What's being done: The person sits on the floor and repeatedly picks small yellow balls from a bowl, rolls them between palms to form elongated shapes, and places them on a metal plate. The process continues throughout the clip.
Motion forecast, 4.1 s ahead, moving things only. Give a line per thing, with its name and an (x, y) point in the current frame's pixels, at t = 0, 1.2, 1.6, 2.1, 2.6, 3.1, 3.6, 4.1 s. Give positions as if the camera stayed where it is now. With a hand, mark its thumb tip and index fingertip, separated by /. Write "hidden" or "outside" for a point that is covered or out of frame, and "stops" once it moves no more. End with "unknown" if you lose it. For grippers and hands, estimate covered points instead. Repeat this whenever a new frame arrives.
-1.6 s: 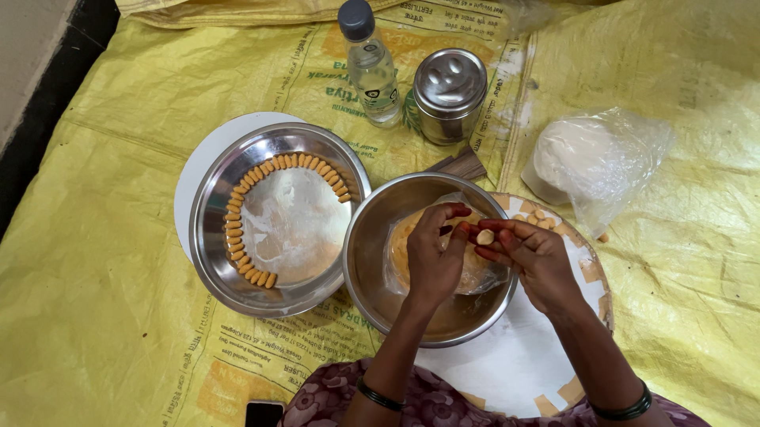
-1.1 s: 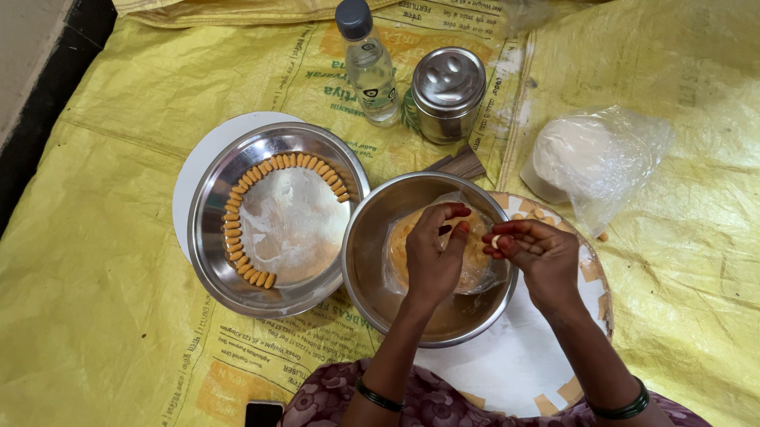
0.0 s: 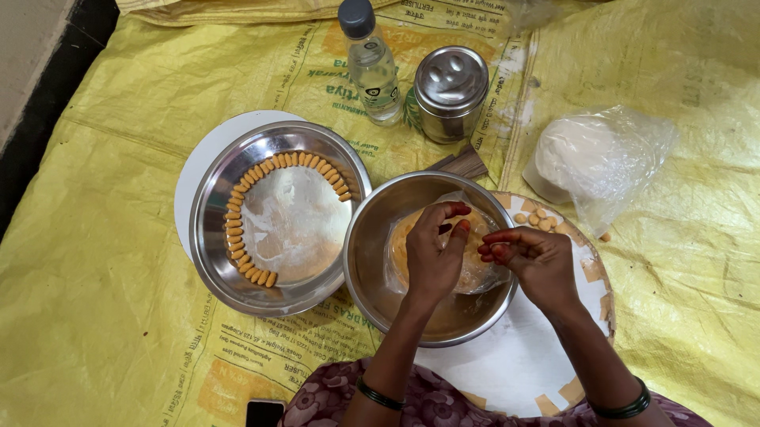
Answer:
small yellow dough piece: hidden (495, 244) (493, 239) (470, 239) (445, 239) (443, 243) (441, 248) (438, 252)
left hand: (464, 224)/(466, 209) (461, 223)/(464, 209) (461, 222)/(464, 209) (431, 211)/(461, 193) (396, 211)/(447, 179) (398, 215)/(453, 184) (393, 211)/(451, 178) (387, 211)/(443, 176)
right hand: (494, 246)/(486, 235) (500, 243)/(497, 230) (496, 242)/(490, 226) (490, 247)/(485, 233) (450, 271)/(448, 242) (446, 285)/(442, 249) (449, 291)/(437, 260) (453, 279)/(441, 252)

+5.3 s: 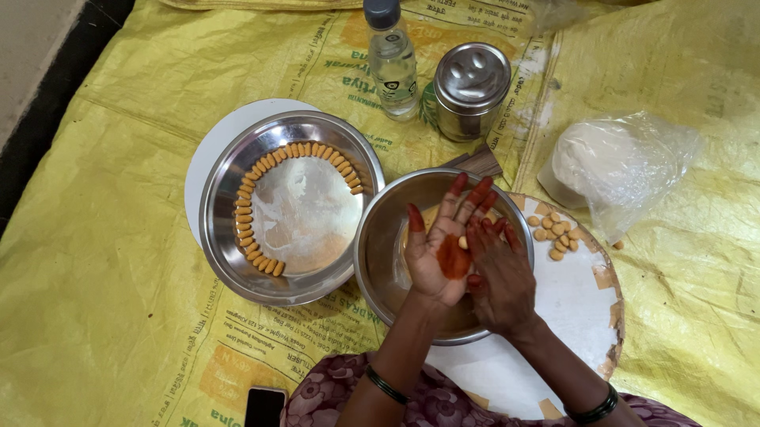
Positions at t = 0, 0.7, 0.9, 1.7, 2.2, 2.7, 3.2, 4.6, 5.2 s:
small yellow dough piece: (463, 242) (462, 246) (462, 246) (462, 246) (456, 249) (450, 252) (463, 256) (539, 212) (539, 212)
left hand: (406, 206)/(467, 176) (407, 206)/(469, 177) (404, 206)/(466, 175) (404, 207)/(466, 175) (406, 206)/(468, 174) (406, 204)/(465, 174) (418, 204)/(473, 176) (465, 284)/(469, 220) (463, 281)/(464, 217)
right hand: (474, 271)/(471, 237) (478, 272)/(467, 240) (468, 285)/(457, 251) (476, 274)/(469, 239) (467, 280)/(460, 242) (466, 277)/(454, 246) (465, 264)/(470, 248) (468, 260)/(464, 245) (475, 250)/(469, 240)

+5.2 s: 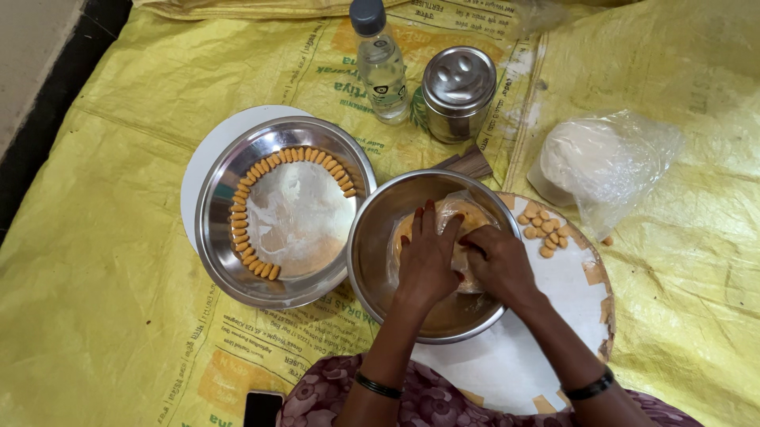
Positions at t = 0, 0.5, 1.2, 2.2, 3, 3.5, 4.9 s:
left hand: (459, 280)/(459, 216) (459, 278)/(459, 216) (459, 279)/(459, 217) (467, 264)/(459, 213) (485, 238)/(481, 226) (479, 231)/(478, 219) (470, 227)/(471, 214)
right hand: (471, 249)/(464, 239) (474, 250)/(470, 242) (475, 255)/(466, 242) (503, 224)/(488, 218) (502, 238)/(499, 225) (502, 242)/(500, 223) (502, 235)/(499, 225)

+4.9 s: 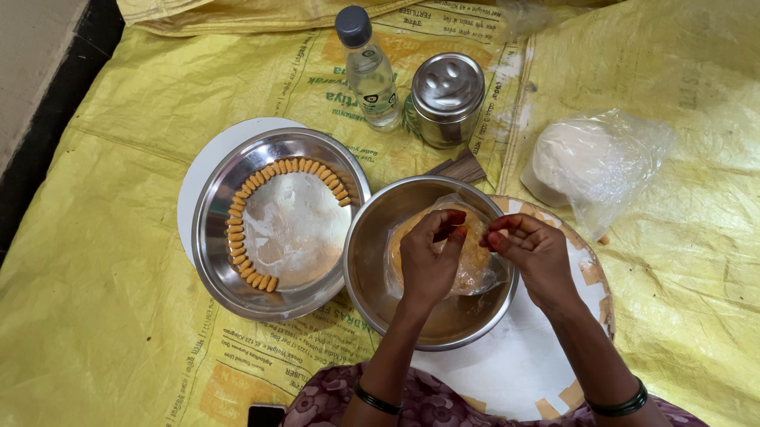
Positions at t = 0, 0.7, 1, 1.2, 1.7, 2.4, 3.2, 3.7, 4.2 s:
small yellow dough piece: hidden (494, 234) (492, 232) (491, 230) (486, 239) (496, 243) (504, 224) (513, 224) (498, 221)
left hand: (461, 230)/(461, 216) (460, 229)/(460, 216) (460, 229)/(460, 215) (460, 229)/(460, 215) (479, 236)/(485, 243) (480, 245)/(486, 244) (457, 242)/(457, 242) (468, 244)/(464, 230) (465, 235)/(464, 220)
right hand: (494, 236)/(491, 226) (496, 238)/(490, 223) (498, 238)/(490, 223) (494, 238)/(488, 220) (487, 245)/(480, 225) (488, 245)/(490, 236) (505, 233)/(501, 219) (503, 226)/(499, 218) (511, 228)/(492, 218)

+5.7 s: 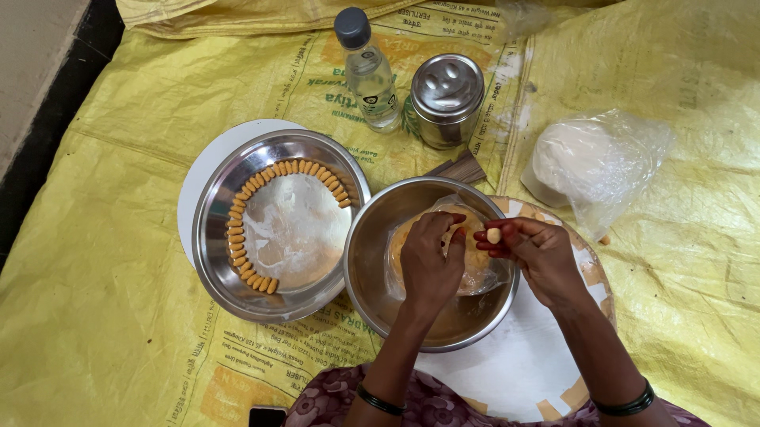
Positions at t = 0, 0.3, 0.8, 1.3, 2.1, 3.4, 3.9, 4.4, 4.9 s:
small yellow dough piece: (494, 235) (498, 238) (502, 235) (508, 232) (503, 243) (487, 234) (462, 243) (433, 255) (441, 251)
left hand: (459, 233)/(461, 219) (458, 232)/(461, 219) (459, 233)/(460, 219) (459, 232)/(462, 219) (458, 231)/(460, 219) (455, 213)/(466, 199) (400, 218)/(446, 184) (382, 218)/(430, 183) (390, 219)/(440, 186)
right hand: (507, 228)/(490, 227) (498, 239)/(492, 228) (502, 237)/(497, 224) (501, 233)/(496, 217) (495, 249)/(501, 230) (503, 234)/(490, 224) (474, 266)/(451, 241) (446, 290)/(437, 257) (456, 277)/(447, 247)

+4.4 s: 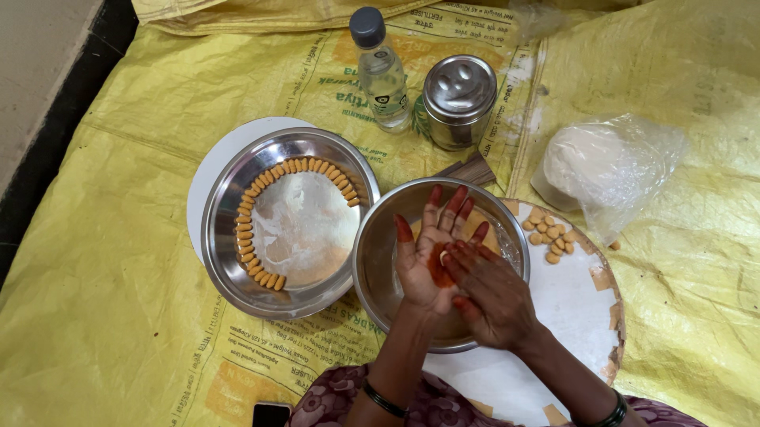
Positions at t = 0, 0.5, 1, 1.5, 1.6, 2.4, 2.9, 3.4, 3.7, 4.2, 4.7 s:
left hand: (395, 217)/(443, 184) (403, 219)/(453, 188) (407, 218)/(458, 187) (400, 216)/(450, 184) (401, 217)/(453, 186) (407, 219)/(463, 188) (412, 218)/(471, 188) (394, 216)/(449, 181) (404, 218)/(460, 185) (401, 216)/(456, 185) (411, 217)/(466, 187)
right hand: (458, 292)/(449, 258) (467, 279)/(459, 248) (461, 287)/(453, 262) (459, 291)/(446, 263) (468, 278)/(457, 247) (470, 276)/(467, 242) (458, 307)/(449, 269) (466, 292)/(453, 262) (467, 297)/(449, 267) (477, 280)/(467, 245) (464, 303)/(459, 252)

